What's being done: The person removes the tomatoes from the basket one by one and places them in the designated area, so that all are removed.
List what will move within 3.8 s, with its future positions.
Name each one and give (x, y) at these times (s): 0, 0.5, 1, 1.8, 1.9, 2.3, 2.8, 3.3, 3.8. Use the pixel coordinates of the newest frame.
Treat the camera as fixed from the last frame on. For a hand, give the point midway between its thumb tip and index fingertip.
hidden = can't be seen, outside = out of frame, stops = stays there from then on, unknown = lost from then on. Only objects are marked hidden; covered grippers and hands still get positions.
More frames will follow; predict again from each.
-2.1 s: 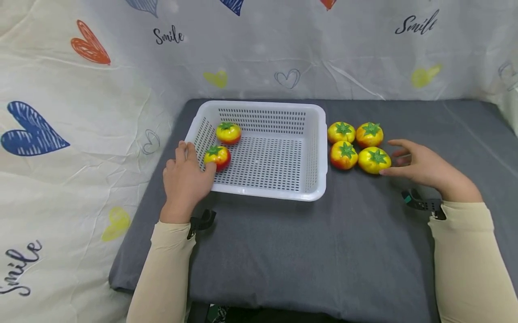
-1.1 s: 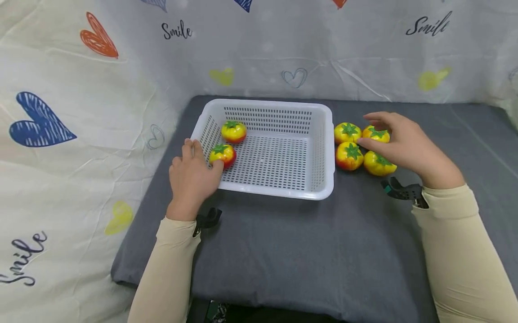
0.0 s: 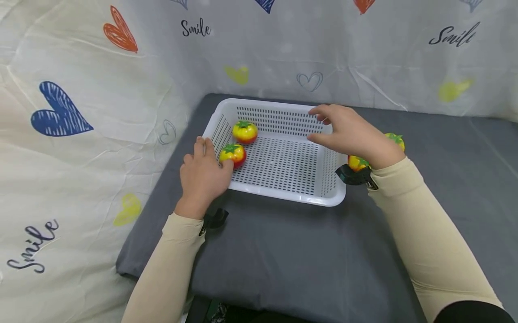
right hand: (308, 126) (288, 121) (270, 123) (249, 127) (247, 128) (241, 138) (236, 146) (233, 153) (230, 157)

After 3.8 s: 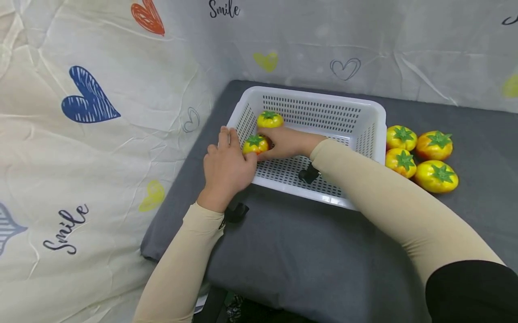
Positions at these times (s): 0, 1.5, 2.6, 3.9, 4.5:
yellow-red tomato with green top: (256, 147) (272, 140) (279, 143) (340, 146) (376, 156)
right hand: (254, 149) (271, 141) (278, 143) (342, 148) (379, 159)

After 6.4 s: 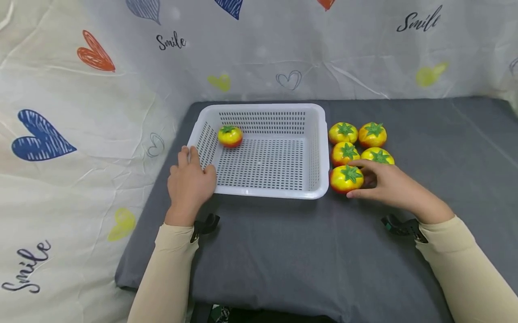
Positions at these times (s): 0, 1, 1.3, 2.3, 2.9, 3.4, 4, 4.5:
right hand: (345, 180) (346, 184) (347, 184) (366, 171) (346, 156) (323, 143) (303, 141) (291, 140)

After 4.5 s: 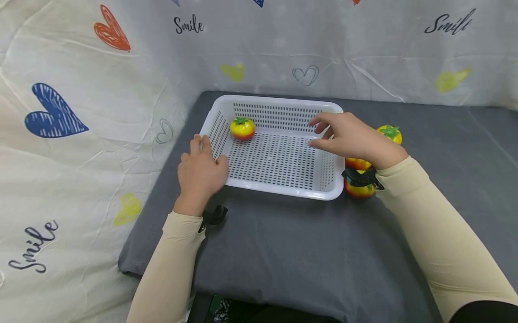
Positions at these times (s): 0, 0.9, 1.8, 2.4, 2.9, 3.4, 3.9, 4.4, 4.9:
right hand: (308, 138) (283, 137) (262, 132) (250, 127) (243, 125) (241, 126) (241, 127) (243, 123) (241, 129)

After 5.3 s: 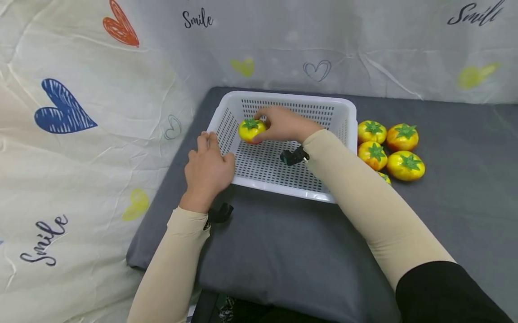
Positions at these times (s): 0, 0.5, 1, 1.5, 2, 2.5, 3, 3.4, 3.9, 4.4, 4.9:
yellow-red tomato with green top: (252, 131) (261, 136) (268, 144) (267, 149) (266, 143) (275, 146) (294, 141) (309, 142) (324, 143) (340, 146) (358, 151)
right hand: (252, 131) (260, 135) (266, 145) (266, 150) (265, 145) (273, 146) (294, 141) (310, 144) (325, 145) (340, 147) (359, 152)

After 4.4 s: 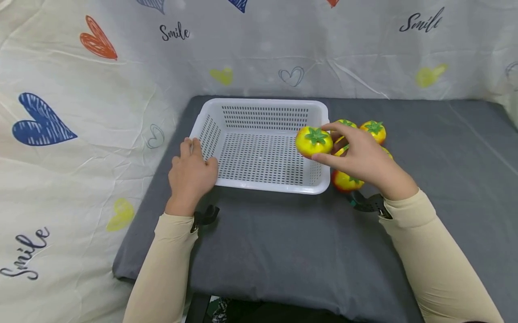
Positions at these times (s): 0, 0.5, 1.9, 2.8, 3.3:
yellow-red tomato with green top: (314, 143) (330, 147) (379, 164) (386, 186) (384, 185)
right hand: (314, 144) (331, 147) (380, 166) (387, 186) (385, 186)

